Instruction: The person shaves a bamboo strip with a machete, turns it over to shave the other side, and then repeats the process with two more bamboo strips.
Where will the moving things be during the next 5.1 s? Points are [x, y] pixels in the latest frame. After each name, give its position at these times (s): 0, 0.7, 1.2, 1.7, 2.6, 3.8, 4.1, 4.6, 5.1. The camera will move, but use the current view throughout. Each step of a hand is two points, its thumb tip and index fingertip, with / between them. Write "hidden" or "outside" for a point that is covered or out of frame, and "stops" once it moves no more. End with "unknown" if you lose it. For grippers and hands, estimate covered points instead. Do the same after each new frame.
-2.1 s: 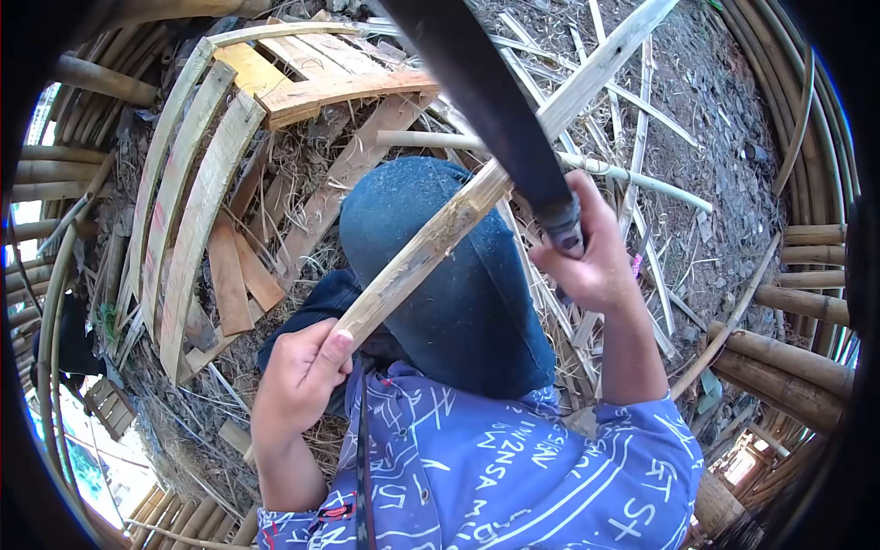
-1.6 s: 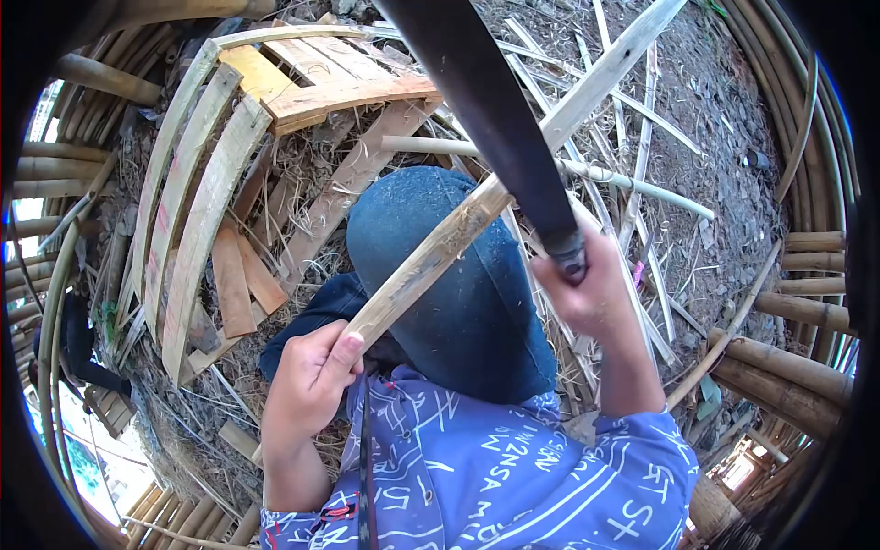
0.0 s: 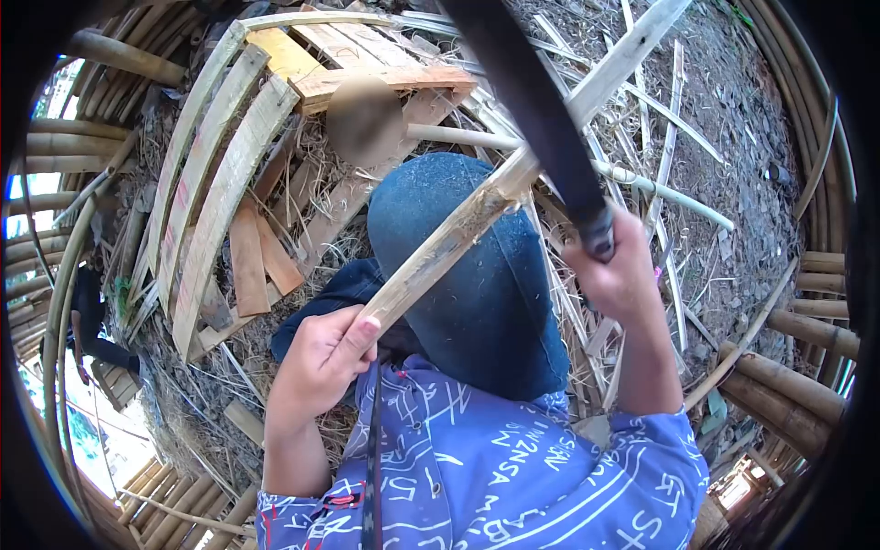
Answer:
machete with metal handle: [539, 110] [549, 107] [595, 72] [693, 85] [743, 149] [693, 140] [694, 142] [705, 121] [624, 88]
bamboo strip with a knot: [495, 195] [492, 194] [512, 197] [535, 176] [575, 147] [340, 250] [339, 272] [440, 210] [490, 193]
left hand: [376, 307]/[374, 344] [378, 311]/[385, 350] [404, 317]/[391, 338] [405, 318]/[384, 335] [442, 269]/[427, 312] [224, 388]/[182, 385] [239, 395]/[203, 405] [332, 334]/[286, 350] [327, 342]/[269, 358]
right hand: [583, 245]/[570, 221] [530, 257]/[540, 243] [507, 229]/[533, 206] [533, 229]/[588, 192] [634, 201]/[652, 199] [552, 124]/[582, 120] [571, 117]/[579, 123] [601, 238]/[627, 216] [608, 197]/[617, 193]

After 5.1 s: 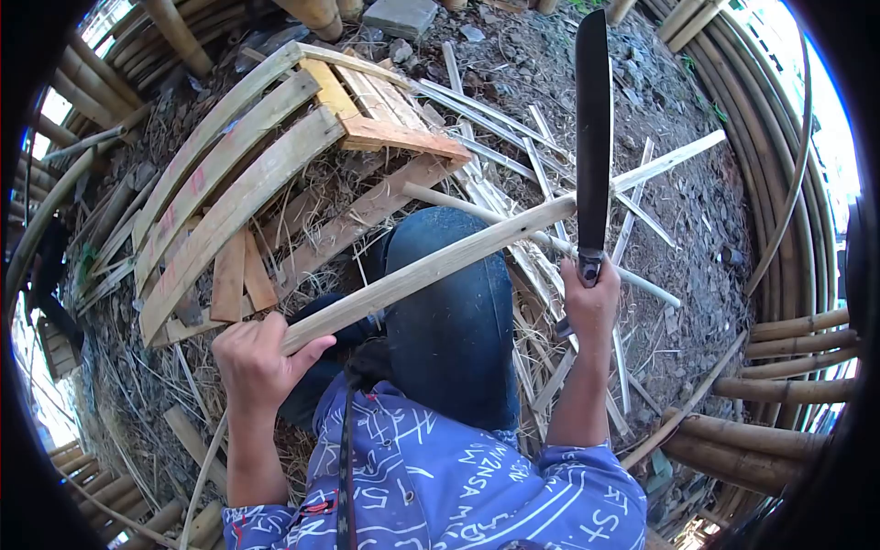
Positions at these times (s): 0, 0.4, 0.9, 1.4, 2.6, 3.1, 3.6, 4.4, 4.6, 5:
machete with metal handle: [593, 179] [570, 169] [583, 170] [591, 172] [584, 184] [586, 177] [546, 175] [526, 180] [539, 176] [501, 190]
bamboo strip with a knot: [488, 241] [485, 244] [490, 237] [498, 238] [490, 233] [485, 233] [467, 232] [448, 240] [445, 244] [442, 246]
left hand: [336, 337]/[273, 345] [333, 339]/[268, 346] [339, 343]/[271, 347] [330, 339]/[261, 345] [286, 346]/[278, 337] [302, 350]/[288, 338] [308, 351]/[296, 345] [331, 364]/[315, 366] stops
right hand: [569, 260]/[576, 258] [578, 271]/[579, 262] [573, 257]/[577, 241] [588, 260]/[592, 251] [581, 262]/[581, 249] [571, 250]/[573, 237] [549, 255]/[555, 236] [530, 257]/[532, 246] [535, 248]/[538, 245] [526, 259]/[521, 246]

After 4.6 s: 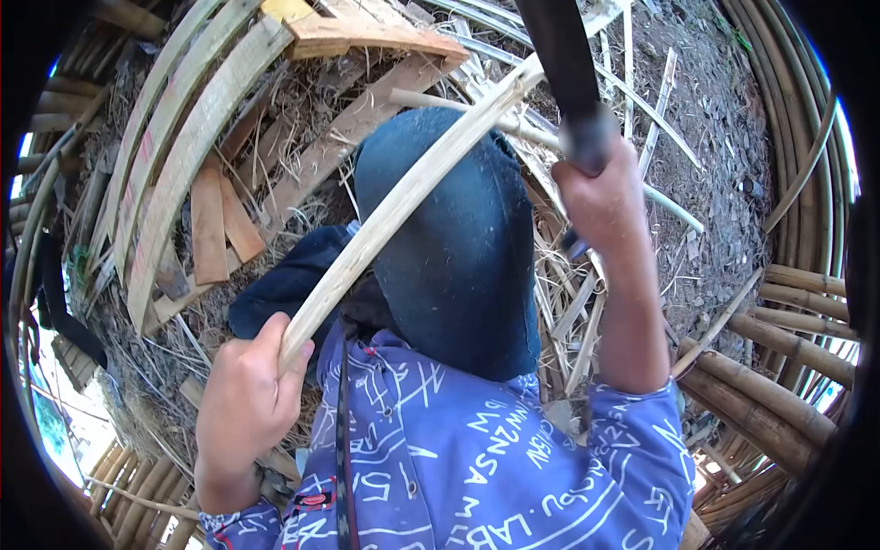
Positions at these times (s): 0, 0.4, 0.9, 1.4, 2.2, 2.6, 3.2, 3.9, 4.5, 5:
machete with metal handle: [568, 66] [515, 83] [522, 68] [513, 78] [556, 81] [556, 113] [568, 106] [556, 103] [613, 70] [592, 62]
bamboo strip with a knot: [440, 161] [436, 165] [430, 163] [424, 173] [434, 170] [470, 172] [470, 181] [461, 175] [498, 148] [517, 152]
left hand: [304, 346]/[286, 350] [301, 344]/[279, 347] [318, 346]/[295, 355] [331, 342]/[312, 351] [363, 275]/[342, 287] [387, 270]/[364, 282] [408, 262]/[383, 281] [406, 271]/[378, 290] [407, 267]/[382, 285] [420, 268]/[373, 294]
right hand: [566, 164]/[570, 160] [555, 179]/[548, 160] [548, 169]/[546, 149] [540, 171]/[535, 161] [574, 180]/[571, 166] [570, 211]/[564, 187] [561, 191]/[561, 172] [555, 192]/[553, 172] [602, 144]/[600, 137] [582, 170]/[589, 171]

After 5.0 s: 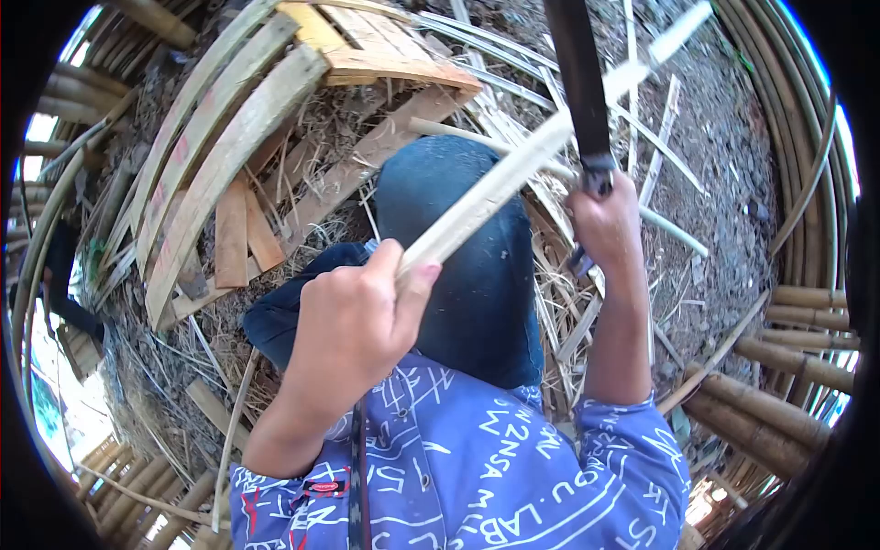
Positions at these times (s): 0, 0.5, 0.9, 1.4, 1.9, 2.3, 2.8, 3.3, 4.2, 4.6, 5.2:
machete with metal handle: [584, 94] [619, 104] [533, 124] [576, 111] [515, 144] [580, 111] [507, 132] [421, 153] [392, 185] [393, 201] [393, 168]
bamboo strip with a knot: [516, 170] [521, 219] [509, 211] [511, 192] [494, 201] [508, 189] [489, 202] [503, 189] [495, 199] [487, 209] [516, 189]
left hand: [434, 265]/[392, 287] [380, 289]/[366, 294] [399, 293]/[378, 300] [408, 292]/[383, 308] [410, 285]/[385, 303] [407, 287]/[384, 305] [401, 289]/[383, 305] [401, 290]/[384, 303] [411, 288]/[394, 301] [414, 290]/[401, 293] [388, 299]/[377, 305]
right hand: [577, 190]/[583, 191] [598, 218]/[606, 216] [539, 242]/[541, 218] [588, 213]/[594, 189] [540, 254]/[536, 217] [592, 211]/[589, 187] [553, 223]/[559, 202] [524, 258]/[530, 230] [500, 285]/[506, 254] [494, 294]/[489, 256] [512, 276]/[511, 248]

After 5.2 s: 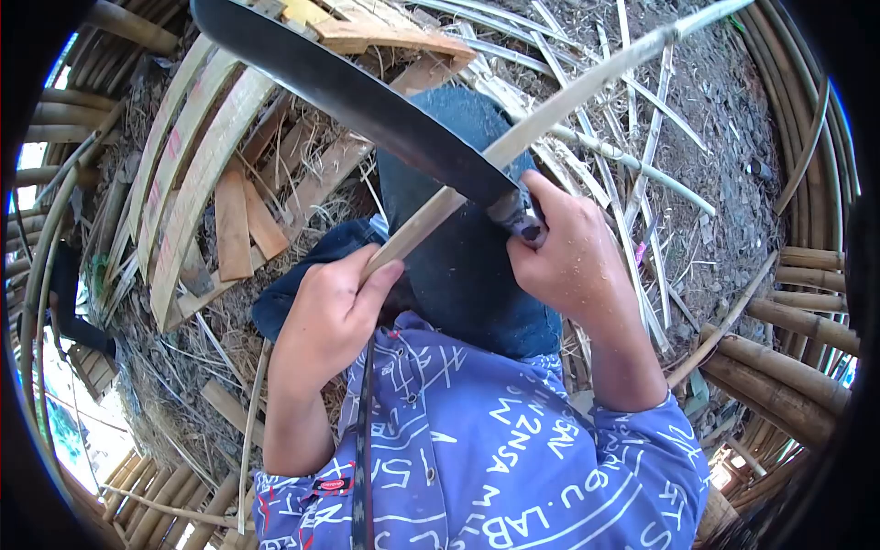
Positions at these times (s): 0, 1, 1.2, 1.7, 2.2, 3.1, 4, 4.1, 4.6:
machete with metal handle: [392, 124] [579, 42] [574, 50] [731, 50] hidden [730, 221] hidden hidden hidden
bamboo strip with a knot: [523, 135] [392, 225] [371, 193] outside hidden [675, 121] hidden hidden hidden
left hand: [397, 260]/[386, 270] [235, 272]/[208, 268] [211, 204]/[178, 201] [214, 166]/[98, 65] [185, 231]/[104, 153] [246, 364]/[218, 358] [234, 375]/[223, 374] [234, 374]/[223, 374] [240, 366]/[237, 369]
right hand: [527, 226]/[523, 197] [598, 192]/[604, 170] [585, 214]/[592, 192] [700, 152]/[708, 172] unknown

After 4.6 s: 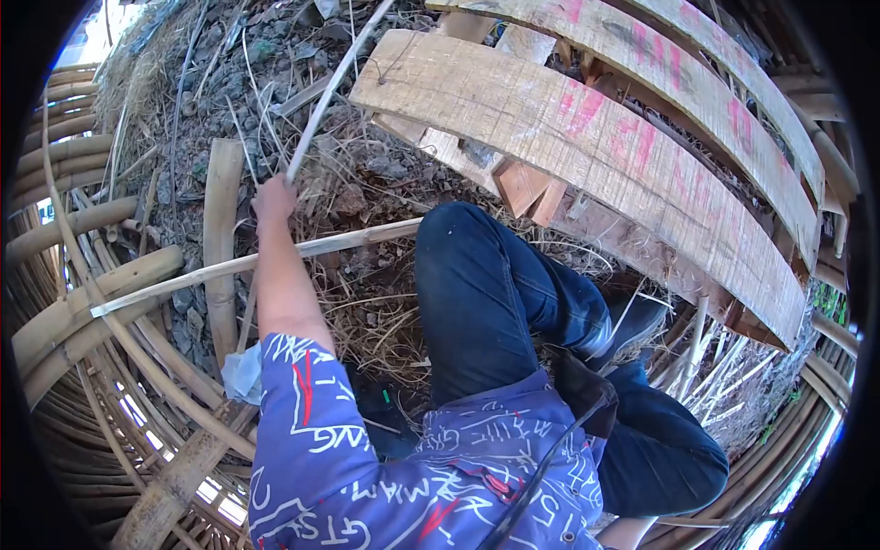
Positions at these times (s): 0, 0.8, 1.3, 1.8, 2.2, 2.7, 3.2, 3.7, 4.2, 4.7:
machete with metal handle: hidden hidden hidden hidden [712, 464] [726, 516] [715, 531] [704, 530] [702, 549] outside
long pale bamboo strip: [311, 126] [385, 168] [221, 59] outside [551, 143] [645, 186] [723, 441] [720, 503] [748, 519] [743, 528]
left hand: [295, 181]/[285, 175] [362, 201]/[354, 188] [220, 132]/[222, 125] [172, 189]/[183, 158] [235, 387]/[188, 346] [331, 468]/[274, 436] [704, 508]/[718, 476] [677, 523]/[699, 520] [623, 510]/[639, 511] [708, 482]/[726, 463]
right hand: [684, 478]/[684, 477] [685, 471]/[685, 469] [685, 471]/[685, 468] [694, 472]/[694, 468] [717, 469]/[720, 462] [728, 515]/[731, 511] [706, 522]/[710, 518] [709, 515]/[708, 517] [718, 533]/[715, 536] outside/[715, 549]

